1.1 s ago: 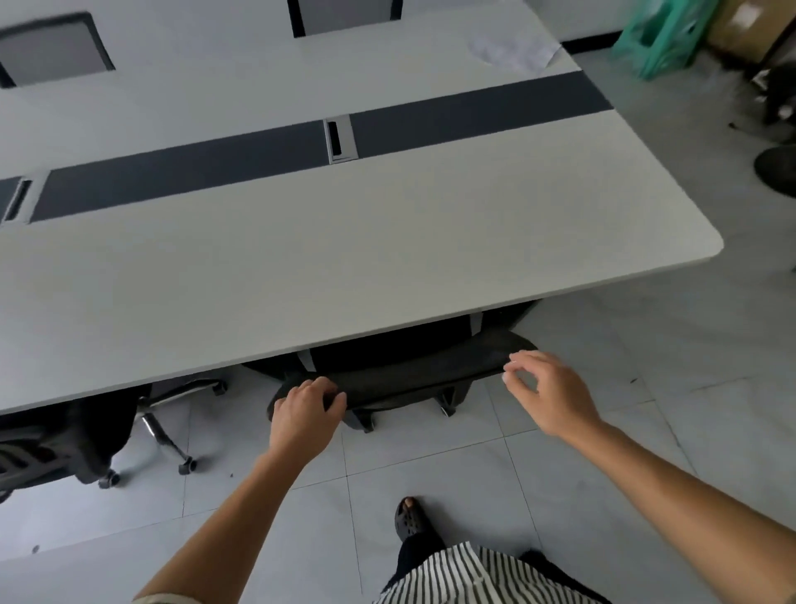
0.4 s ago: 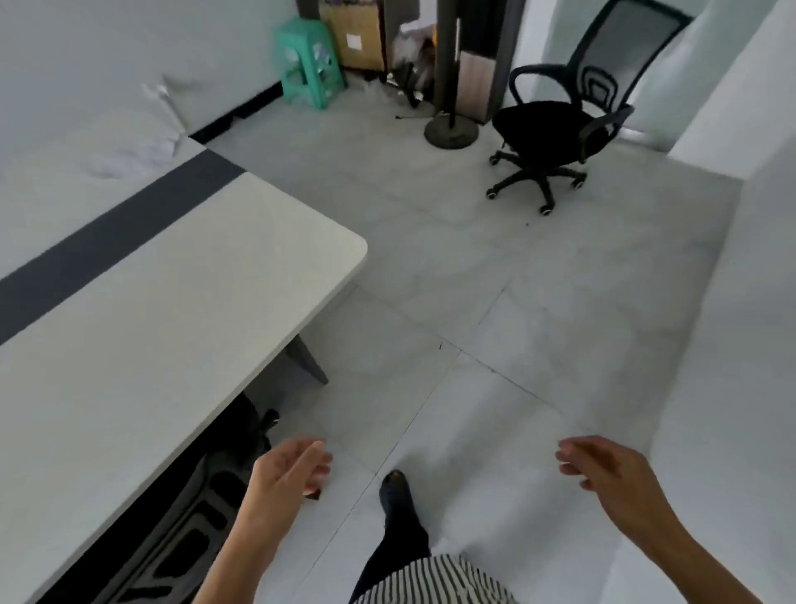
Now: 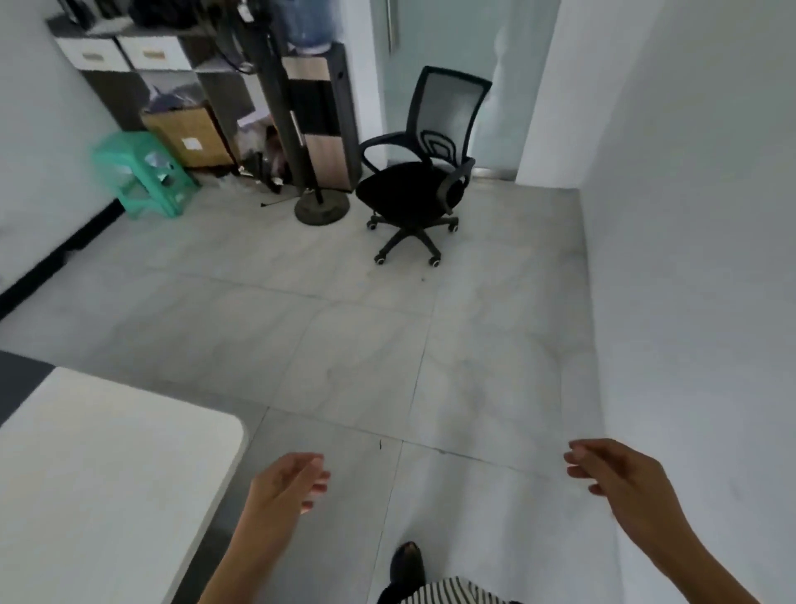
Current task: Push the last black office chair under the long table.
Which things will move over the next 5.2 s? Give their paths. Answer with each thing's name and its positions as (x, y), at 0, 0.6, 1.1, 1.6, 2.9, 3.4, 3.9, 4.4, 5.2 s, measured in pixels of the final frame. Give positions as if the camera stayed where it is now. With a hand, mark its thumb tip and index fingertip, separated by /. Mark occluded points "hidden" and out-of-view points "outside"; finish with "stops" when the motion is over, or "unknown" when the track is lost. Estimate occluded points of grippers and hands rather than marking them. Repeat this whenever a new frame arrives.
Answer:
black mesh office chair: (419, 178) (419, 178) (419, 178) (419, 178) (421, 184) (425, 184) (408, 201) (379, 213) (341, 253)
left hand: (316, 464)/(326, 465) (465, 218)/(472, 220) (464, 141)/(469, 143) (480, 69)/(484, 71) (474, 79)/(454, 86) (480, 88)/(468, 95) (462, 109)/(450, 116) (423, 93)/(420, 119) (367, 121)/(372, 152)
right hand: (577, 454)/(569, 452) (624, 244)/(617, 242) (586, 140)/(581, 139) (571, 86)/(568, 85) (491, 34)/(490, 32) (455, 68)/(438, 69) (441, 88)/(426, 98) (380, 98)/(369, 109) (330, 128)/(313, 138)

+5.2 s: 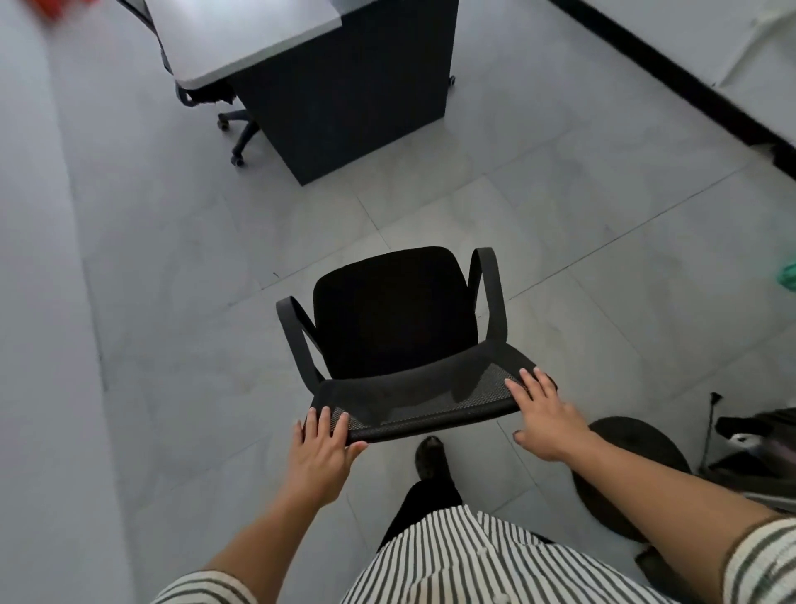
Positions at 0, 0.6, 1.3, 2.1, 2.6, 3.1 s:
black mesh office chair: (404, 349) (416, 192) (405, 93) (411, 35) (408, 30) (399, 19)
left hand: (362, 435)/(343, 408) (350, 264)/(334, 249) (359, 147)/(348, 141) (381, 80)/(363, 89) (410, 75)/(395, 105) (399, 43)/(382, 79)
right hand: (514, 430)/(510, 374) (478, 259)/(484, 243) (454, 142)/(474, 141) (469, 68)/(479, 79) (484, 32)/(480, 42) (475, 34)/(476, 47)

